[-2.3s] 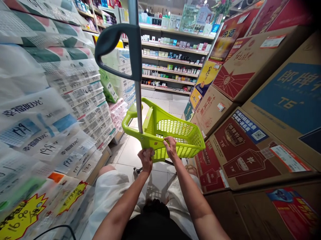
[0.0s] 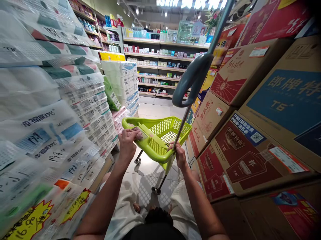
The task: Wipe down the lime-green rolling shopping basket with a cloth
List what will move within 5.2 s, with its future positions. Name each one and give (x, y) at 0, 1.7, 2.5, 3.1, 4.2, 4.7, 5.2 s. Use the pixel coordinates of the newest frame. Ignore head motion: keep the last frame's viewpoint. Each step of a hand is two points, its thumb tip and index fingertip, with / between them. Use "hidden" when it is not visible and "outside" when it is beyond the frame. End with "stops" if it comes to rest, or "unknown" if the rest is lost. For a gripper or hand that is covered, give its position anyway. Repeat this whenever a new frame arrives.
lime-green rolling shopping basket: hidden (153, 138) (156, 139) (161, 137) (163, 140) (162, 142) (161, 140)
pinkish cleaning cloth: (136, 135) hidden (124, 133) (131, 144) (147, 148) (164, 141) (146, 147)

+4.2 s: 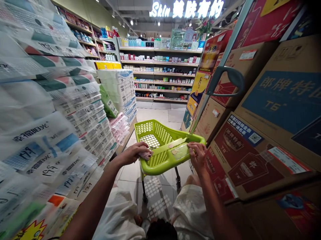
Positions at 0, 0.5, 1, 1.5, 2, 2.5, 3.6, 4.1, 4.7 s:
pinkish cleaning cloth: (145, 154) (163, 146) (144, 154) (139, 155) (143, 155) (146, 155) (143, 157) (141, 148) (144, 149)
left hand: (140, 156)/(153, 154) (165, 145)/(173, 144) (144, 147)/(148, 147) (136, 158)/(138, 157) unknown
right hand: (190, 148)/(186, 147) (189, 148)/(184, 146) (184, 145)/(180, 144) (185, 146)/(180, 144) (167, 163)/(161, 158) (164, 167)/(162, 169) (178, 163)/(174, 167) (177, 164)/(173, 168) (181, 165)/(177, 169)

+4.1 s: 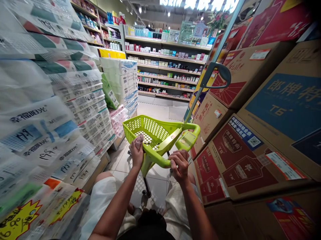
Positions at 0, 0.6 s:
left hand: (143, 145)/(140, 141) (145, 145)/(146, 144)

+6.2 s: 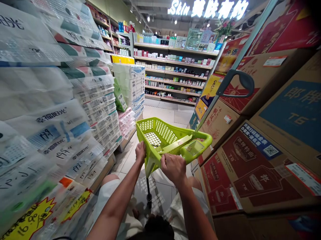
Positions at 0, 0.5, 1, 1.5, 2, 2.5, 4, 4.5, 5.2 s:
lime-green rolling shopping basket: (166, 141) (167, 143) (169, 142) (167, 143) (166, 143) (166, 144) (173, 143) stops
pinkish cleaning cloth: hidden hidden (152, 153) (156, 148) (160, 146) (145, 143) (138, 157) (142, 154) (141, 144)
right hand: (164, 156)/(164, 162) (166, 155)/(166, 162) (168, 155)/(168, 162) (172, 159)/(174, 166) (183, 155)/(183, 157) (175, 155)/(173, 146) (156, 163)/(152, 159) (163, 166)/(156, 165) (166, 166)/(159, 166)

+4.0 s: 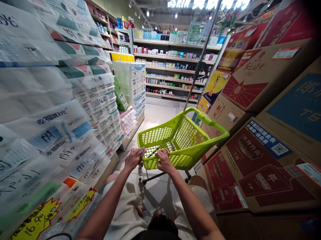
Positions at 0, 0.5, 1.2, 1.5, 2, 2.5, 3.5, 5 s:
pinkish cleaning cloth: (140, 156) (144, 152) (143, 142) (158, 166) (154, 172) (151, 163) (145, 146) (159, 142)
left hand: (141, 150)/(142, 148) (143, 153)/(145, 150) (143, 144)/(144, 142) (154, 168)/(156, 163) (154, 168)/(151, 162) unknown
right hand: (159, 162)/(154, 158) (165, 165)/(158, 163) (168, 164)/(162, 165) (168, 165)/(162, 165) (170, 166)/(164, 167) (171, 167)/(165, 167) (167, 169)/(162, 164) (182, 173)/(179, 167)

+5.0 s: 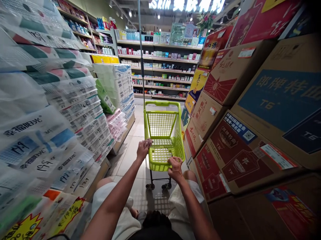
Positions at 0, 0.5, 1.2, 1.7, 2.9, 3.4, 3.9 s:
lime-green rolling shopping basket: (164, 137) (161, 137) (159, 137) (157, 138) (155, 137) stops
pinkish cleaning cloth: (148, 143) (146, 137) (148, 142) (142, 137) (130, 132) (136, 139) (142, 146)
left hand: (147, 144)/(148, 142) (148, 137)/(149, 136) (150, 143)/(150, 142) (144, 138)/(145, 137) (133, 134)/(128, 131) unknown
right hand: (172, 170)/(168, 165) (177, 169)/(173, 166) (170, 173)/(163, 166) (172, 173)/(168, 171) (165, 159)/(160, 157) (166, 162)/(160, 157) (170, 158)/(162, 156)

